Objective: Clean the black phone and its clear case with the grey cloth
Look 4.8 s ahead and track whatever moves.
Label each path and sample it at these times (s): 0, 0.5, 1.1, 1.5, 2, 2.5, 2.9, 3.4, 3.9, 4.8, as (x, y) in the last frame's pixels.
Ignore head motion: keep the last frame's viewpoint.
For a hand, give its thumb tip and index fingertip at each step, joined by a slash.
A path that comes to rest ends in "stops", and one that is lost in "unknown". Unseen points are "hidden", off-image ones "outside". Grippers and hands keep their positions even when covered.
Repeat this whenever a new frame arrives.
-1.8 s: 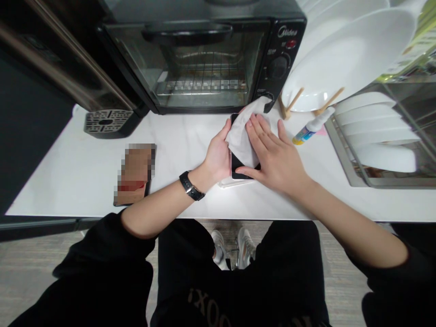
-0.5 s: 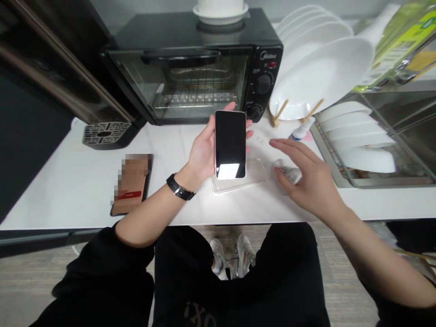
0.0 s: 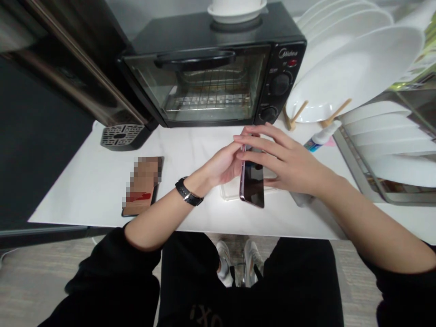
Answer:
black-screened phone with lilac back: (253, 173) (294, 141) (271, 157) (265, 154) (266, 151) (247, 153) (245, 152) (252, 168) (252, 175) (246, 173)
clear phone case: (235, 189) (235, 189) (233, 167) (255, 152) (261, 146) (244, 149) (244, 151) (253, 168) (253, 175) (247, 174)
left hand: (246, 130)/(261, 137) (255, 182)/(242, 146) (236, 188)/(226, 132) (261, 145)/(250, 112) (265, 131)/(254, 106) (232, 129)/(249, 131) (248, 140)/(247, 138) (269, 151)/(262, 150) (260, 211)/(256, 170) (265, 203)/(247, 173)
right hand: (247, 181)/(232, 161) (297, 170)/(256, 135) (289, 138)/(246, 162) (260, 157)/(254, 156) (253, 148)/(269, 144) (250, 151)/(256, 147) (247, 157)/(246, 142) (263, 139)/(257, 138) (256, 145)/(251, 145) (256, 144)/(250, 144)

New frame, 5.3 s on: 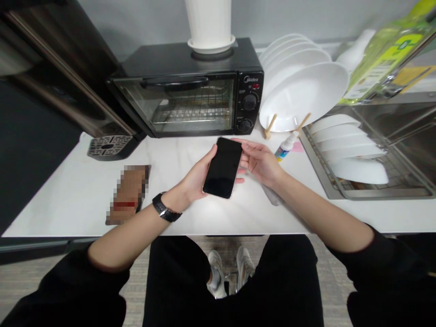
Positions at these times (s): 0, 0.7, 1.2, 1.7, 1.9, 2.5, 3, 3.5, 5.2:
grey cloth: (272, 195) (273, 183) (224, 147) (226, 172) (228, 157) (232, 174) (222, 177) (227, 152) (220, 165)
left hand: (216, 144)/(239, 159) (215, 153)/(238, 158) (215, 157)/(239, 158) (213, 154)/(238, 157) (216, 156)/(238, 156) (215, 154)/(239, 156) (213, 153)/(238, 157) (217, 155)/(234, 155) (212, 153)/(237, 156)
right hand: (240, 142)/(233, 140) (274, 191)/(270, 181) (225, 152)/(221, 142) (217, 229)/(215, 177) (222, 198)/(225, 153) (218, 222)/(220, 175) (203, 236)/(208, 182) (213, 185)/(225, 145) (196, 209)/(209, 168)

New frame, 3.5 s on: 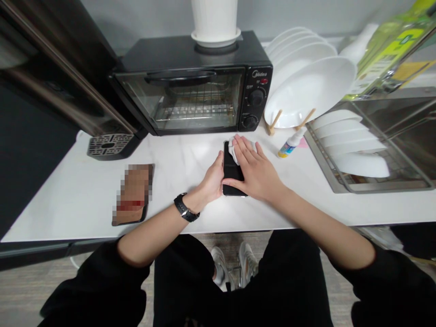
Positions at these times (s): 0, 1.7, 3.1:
black-screened phone with lilac back: (234, 168) (229, 161) hidden
grey cloth: (236, 149) (228, 163) (228, 163)
right hand: (222, 183)/(232, 142) (205, 207)/(217, 165) (206, 207)/(217, 161)

